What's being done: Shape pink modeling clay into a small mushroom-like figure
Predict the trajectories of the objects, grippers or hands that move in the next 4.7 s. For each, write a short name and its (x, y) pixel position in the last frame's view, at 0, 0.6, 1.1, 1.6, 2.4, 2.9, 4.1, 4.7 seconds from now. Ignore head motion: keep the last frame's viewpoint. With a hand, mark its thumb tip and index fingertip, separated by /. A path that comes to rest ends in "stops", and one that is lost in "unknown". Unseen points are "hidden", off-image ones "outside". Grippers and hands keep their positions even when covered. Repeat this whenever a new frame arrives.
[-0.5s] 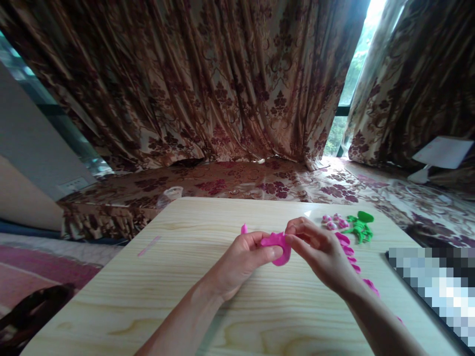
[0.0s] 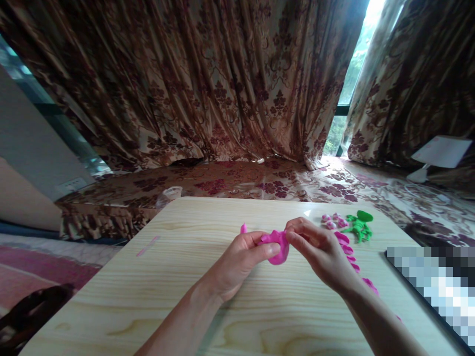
left hand: (280, 246)/(282, 253) (279, 247)/(282, 253) (285, 256)/(285, 259) (285, 259)/(285, 268) (275, 243)/(286, 240) (275, 243)/(287, 242) (276, 243)/(287, 240) (279, 247)/(282, 241)
right hand: (289, 233)/(286, 242) (293, 228)/(284, 237) (286, 236)/(280, 241) (285, 236)/(280, 244) (289, 237)/(284, 238) (295, 232)/(285, 222) (298, 227)/(285, 234) (292, 235)/(287, 218)

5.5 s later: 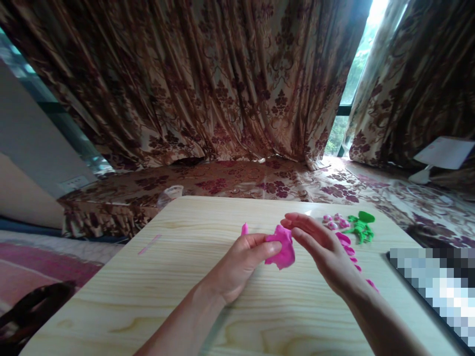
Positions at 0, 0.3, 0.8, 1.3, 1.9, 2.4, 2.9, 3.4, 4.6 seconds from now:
pink clay figure: (282, 247) (273, 232) (274, 241) (276, 245) (277, 243) (283, 240) (285, 247) (285, 250) (283, 253)
right hand: (293, 232)/(288, 222) (288, 237)/(290, 234) (286, 241)/(288, 237) (286, 242)/(279, 234) (292, 234)/(286, 231) (297, 234)/(290, 209) (294, 239)/(286, 221) (299, 231)/(292, 216) (299, 229)/(292, 217)

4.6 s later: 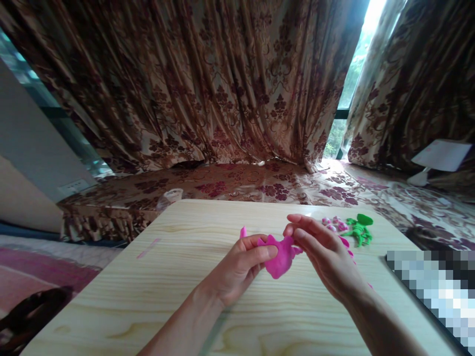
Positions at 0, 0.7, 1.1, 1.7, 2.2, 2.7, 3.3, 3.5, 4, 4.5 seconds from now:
left hand: (277, 248)/(280, 248) (278, 252)/(282, 253) (273, 242)/(282, 244) (276, 250)/(283, 244) (277, 247)/(283, 244) (281, 251)/(287, 248) (277, 248)/(285, 243) (277, 247)/(286, 241) stops
right hand: (296, 232)/(289, 220) (293, 236)/(289, 223) (290, 238)/(289, 224) (299, 230)/(291, 221) (293, 235)/(289, 224) (291, 239)/(289, 226) (292, 236)/(282, 242) (293, 235)/(285, 246) (287, 243)/(285, 246) (286, 244)/(284, 246)

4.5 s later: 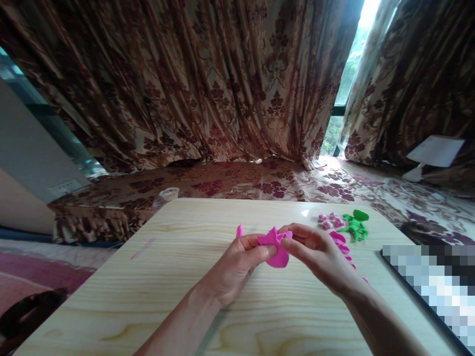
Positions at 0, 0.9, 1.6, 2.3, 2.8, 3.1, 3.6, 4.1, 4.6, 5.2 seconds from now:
left hand: (276, 248)/(284, 240) (268, 242)/(279, 233) (270, 240)/(277, 240) (273, 238)/(280, 239) (273, 239)/(280, 236) (269, 237)/(277, 237) (274, 243)/(282, 236) (275, 243)/(284, 242) (273, 238)/(283, 246) (271, 241)/(273, 249)
right hand: (281, 242)/(279, 244) (290, 233)/(284, 239) (282, 240)/(280, 246) (279, 243)/(275, 244) (282, 235)/(279, 240) (287, 231)/(279, 240) (283, 233)/(277, 239) (283, 233)/(280, 238) (285, 233)/(277, 236) (279, 243)/(277, 255)

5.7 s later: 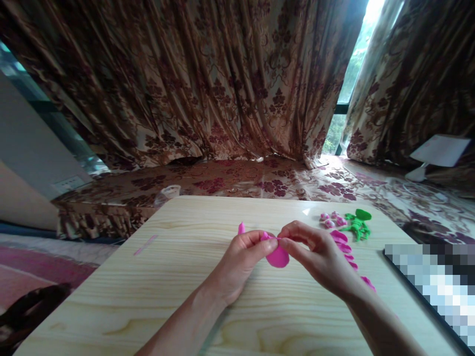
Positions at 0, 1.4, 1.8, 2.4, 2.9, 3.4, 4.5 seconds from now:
left hand: (277, 243)/(282, 248) (283, 248)/(286, 255) (274, 242)/(284, 242) (275, 240)/(283, 238) (277, 241)/(282, 247) (275, 241)/(281, 239) (278, 244)/(284, 244)
right hand: (282, 239)/(281, 246) (283, 238)/(281, 247) (285, 238)/(284, 244) (285, 236)/(284, 236) (287, 237)/(276, 223) (287, 236)/(277, 226) (287, 234)/(281, 244)

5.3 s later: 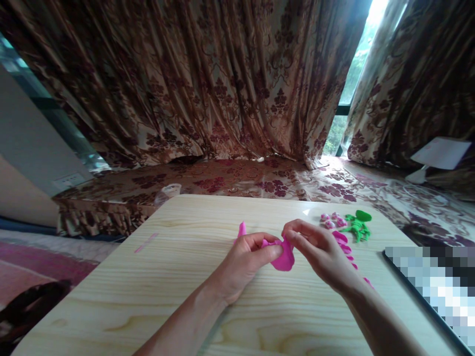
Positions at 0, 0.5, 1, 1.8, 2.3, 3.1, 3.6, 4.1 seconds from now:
pink clay figure: (282, 254) (278, 242) (285, 245) (283, 247) (283, 249) (279, 241) (276, 235) (274, 237)
left hand: (283, 248)/(289, 248) (273, 237)/(280, 239) (278, 249)/(284, 247) (275, 243)/(282, 242) (278, 245)/(283, 245) (270, 237)/(279, 230) (265, 232)/(275, 223) (262, 226)/(267, 218)
right hand: (289, 230)/(284, 239) (287, 233)/(281, 234) (304, 218)/(284, 220) (289, 231)/(285, 239) (288, 231)/(285, 242) (296, 223)/(286, 229) (295, 225)/(288, 240) (288, 228)/(278, 222)

